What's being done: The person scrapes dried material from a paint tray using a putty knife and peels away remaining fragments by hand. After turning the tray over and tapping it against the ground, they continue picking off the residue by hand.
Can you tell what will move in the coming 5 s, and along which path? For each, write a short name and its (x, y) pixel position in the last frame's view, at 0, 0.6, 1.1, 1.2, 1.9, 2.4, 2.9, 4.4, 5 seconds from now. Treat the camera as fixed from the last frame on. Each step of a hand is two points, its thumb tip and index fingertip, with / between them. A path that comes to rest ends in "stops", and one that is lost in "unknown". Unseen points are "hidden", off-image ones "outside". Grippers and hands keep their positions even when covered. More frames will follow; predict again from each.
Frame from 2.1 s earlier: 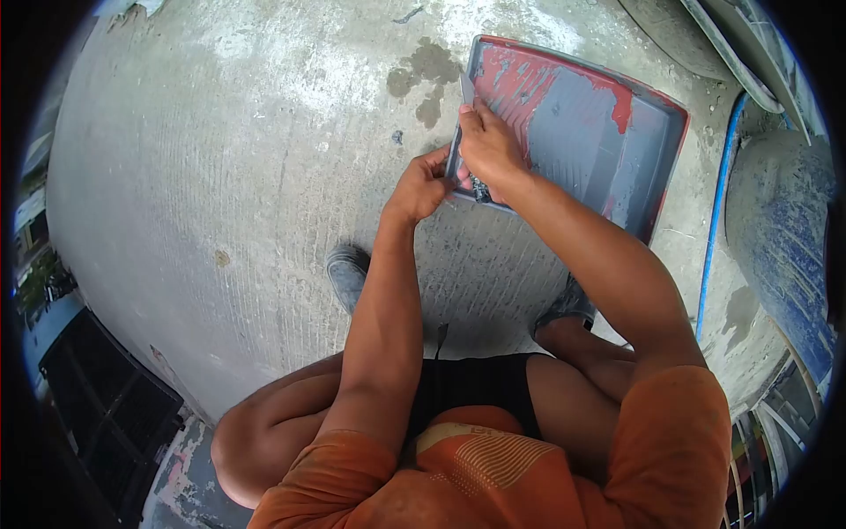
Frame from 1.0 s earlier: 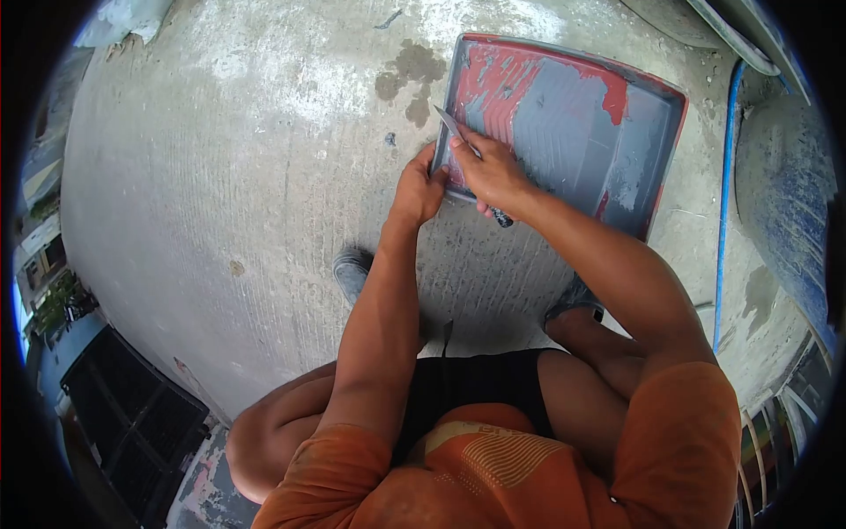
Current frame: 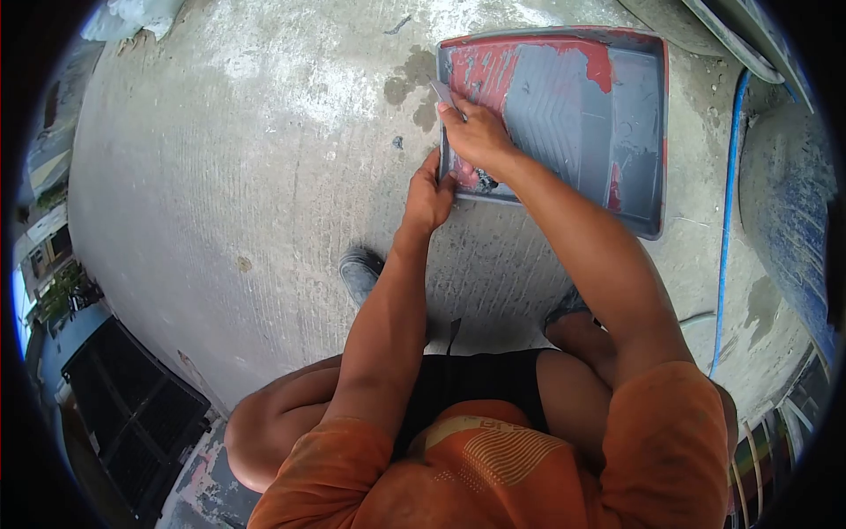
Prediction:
red paint tray coated in gray paint: (555, 123) (552, 115) (553, 117) (551, 121) (544, 110) (530, 113) (514, 170) (513, 190) (518, 171)
putty knife with orange and black handle: (463, 130) (461, 126) (466, 134) (466, 141) (475, 91) (507, 223) stops
left hand: (457, 172)/(459, 149) (455, 175)/(456, 147) (455, 176)/(455, 147) (455, 172)/(455, 142) (455, 162)/(450, 146) (429, 93)/(417, 82) (419, 118)/(417, 118) (431, 106)/(427, 120) (451, 97)/(444, 105)
right hand: (441, 105)/(452, 97) (435, 99)/(448, 91) (440, 111)/(445, 108) (444, 121)/(448, 117) (446, 63)/(453, 61) (503, 92)/(492, 54) (529, 91)/(525, 79) (682, 219)/(673, 145) (596, 427)/(627, 353)

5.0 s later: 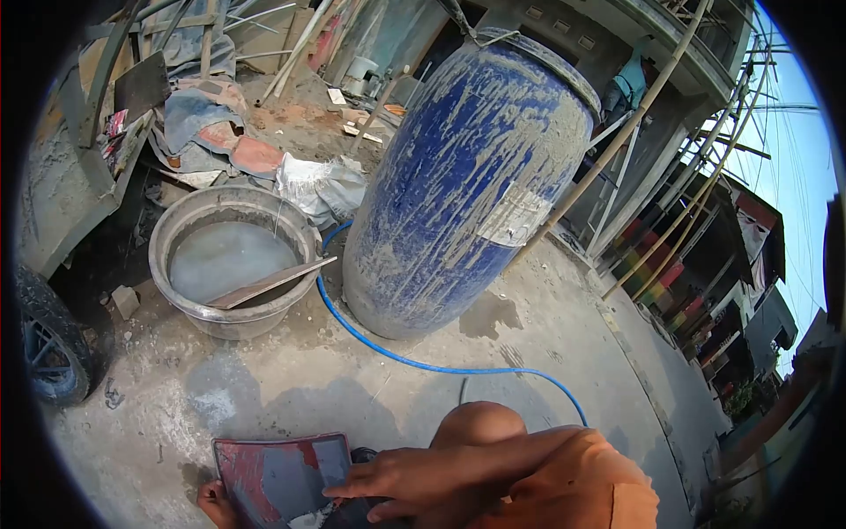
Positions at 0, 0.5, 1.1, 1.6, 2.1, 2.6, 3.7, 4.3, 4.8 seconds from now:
red paint tray coated in gray paint: (284, 487) (280, 486) (282, 484) (281, 485) (275, 475) (279, 475) (270, 515) stops
left hand: (219, 481)/(221, 488) (217, 475)/(215, 480) (224, 475)/(216, 471) (218, 470)/(219, 468) (213, 442)/(210, 443) (202, 443)/(203, 444) (234, 464)/(234, 460) (242, 467)/(239, 464) (237, 457)/(239, 465)
right hand: (382, 517)/(336, 494) (398, 513)/(345, 497) (389, 516)/(356, 483) (379, 518)/(348, 486) (370, 520)/(341, 488) (372, 517)/(345, 487) (379, 509)/(351, 478) (375, 518)/(344, 488) (376, 518)/(345, 488)

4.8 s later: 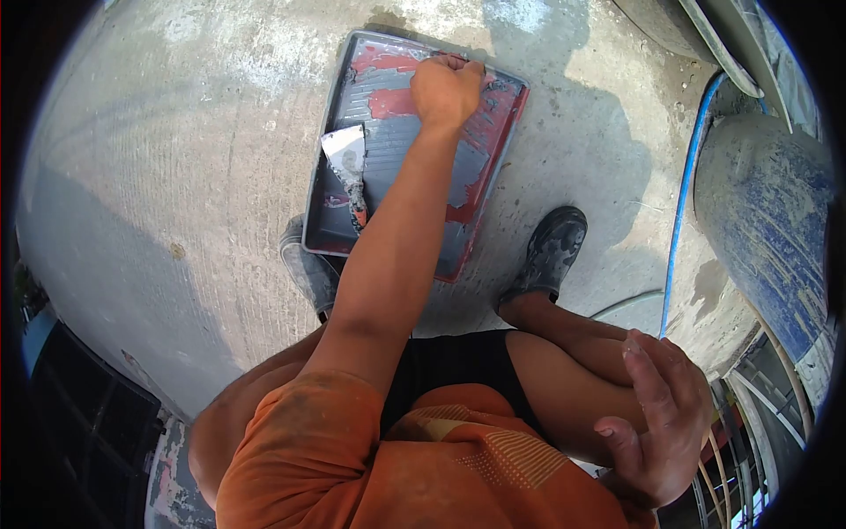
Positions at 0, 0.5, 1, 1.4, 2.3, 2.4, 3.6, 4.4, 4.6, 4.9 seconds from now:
left hand: (478, 65)/(466, 73) (476, 64)/(474, 70) (468, 71)/(473, 80) (473, 58)/(473, 67) (481, 75)/(473, 76) (478, 70)/(471, 73) (481, 65)/(478, 62) (491, 71)/(487, 68) (486, 78)/(485, 72) (490, 86)/(492, 82)
right hand: (596, 432)/(631, 344) (593, 428)/(629, 336) (593, 427)/(629, 334) (591, 421)/(625, 327) stops

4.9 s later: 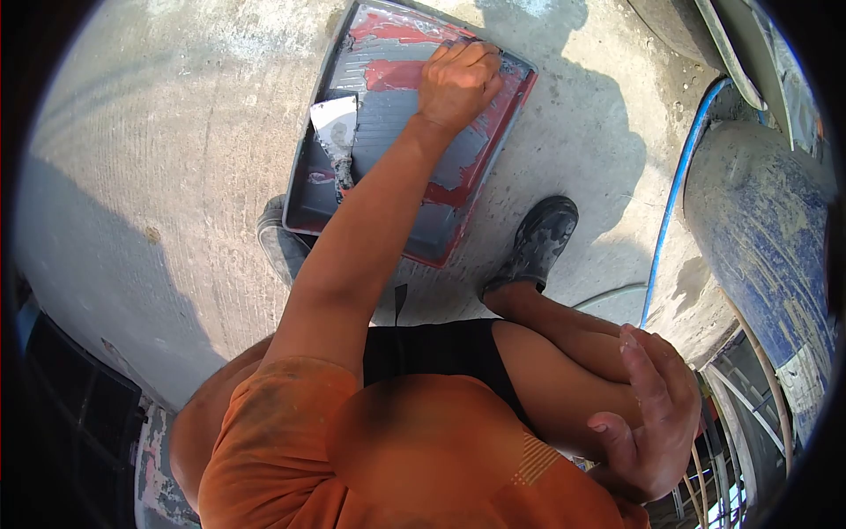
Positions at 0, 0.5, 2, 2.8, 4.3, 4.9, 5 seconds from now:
red paint tray coated in gray paint: (404, 128) (405, 128) (404, 132) (412, 162) stops
left hand: (492, 68)/(495, 64) (502, 75)/(505, 67) (520, 74)/(512, 78) (520, 146)/(513, 143) (529, 129)/(524, 130) (532, 147)/(525, 143) (531, 143)/(524, 136)

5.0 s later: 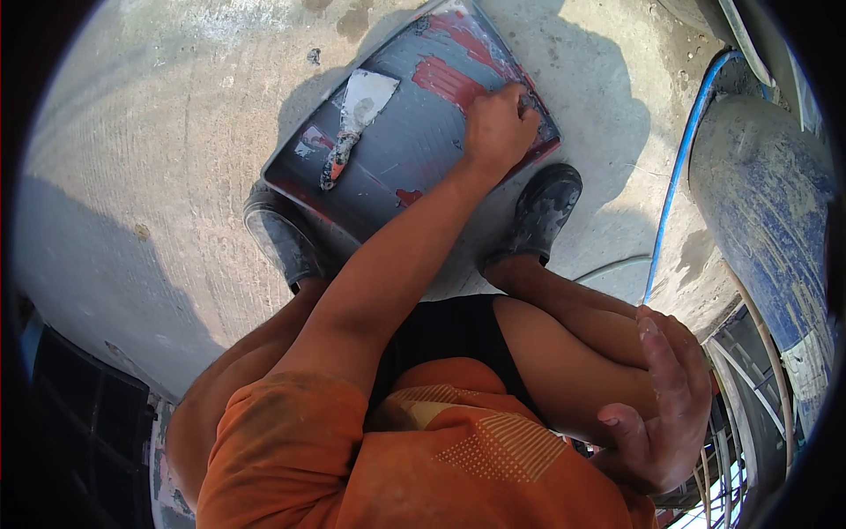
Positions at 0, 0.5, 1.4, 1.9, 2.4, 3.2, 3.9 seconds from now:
red paint tray coated in gray paint: (410, 131) (411, 131) (410, 129) (410, 130) (425, 131) (479, 78) (412, 116)
right hand: (602, 421)/(642, 327) (600, 422)/(641, 326) (596, 424)/(637, 328) (598, 424)/(642, 322) (618, 422)/(678, 342) (626, 408)/(684, 323) (612, 421)/(683, 347)

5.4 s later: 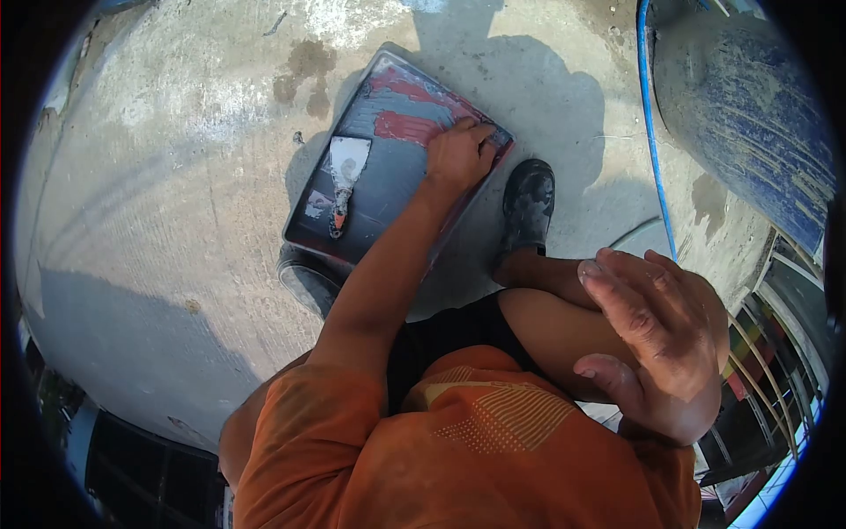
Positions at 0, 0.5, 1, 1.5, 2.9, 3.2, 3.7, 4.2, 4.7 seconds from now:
red paint tray coated in gray paint: (393, 169) (391, 168) (390, 165) (393, 169) (409, 110) stops
left hand: (483, 144)/(484, 127) (483, 144)/(487, 124) (482, 142)/(486, 123) (512, 141)/(492, 131) (506, 158)/(504, 153) (503, 155)/(500, 154) (510, 155)/(503, 147) (505, 180)/(502, 174) (508, 170)/(499, 161)
right hand: (570, 377)/(588, 272) (571, 370)/(589, 258) (569, 361)/(585, 251) (608, 179)/(586, 109) (501, 92)/(504, 84) (500, 96)/(506, 90) (502, 95)/(508, 89) (500, 106)/(502, 95) (501, 105)/(504, 95)

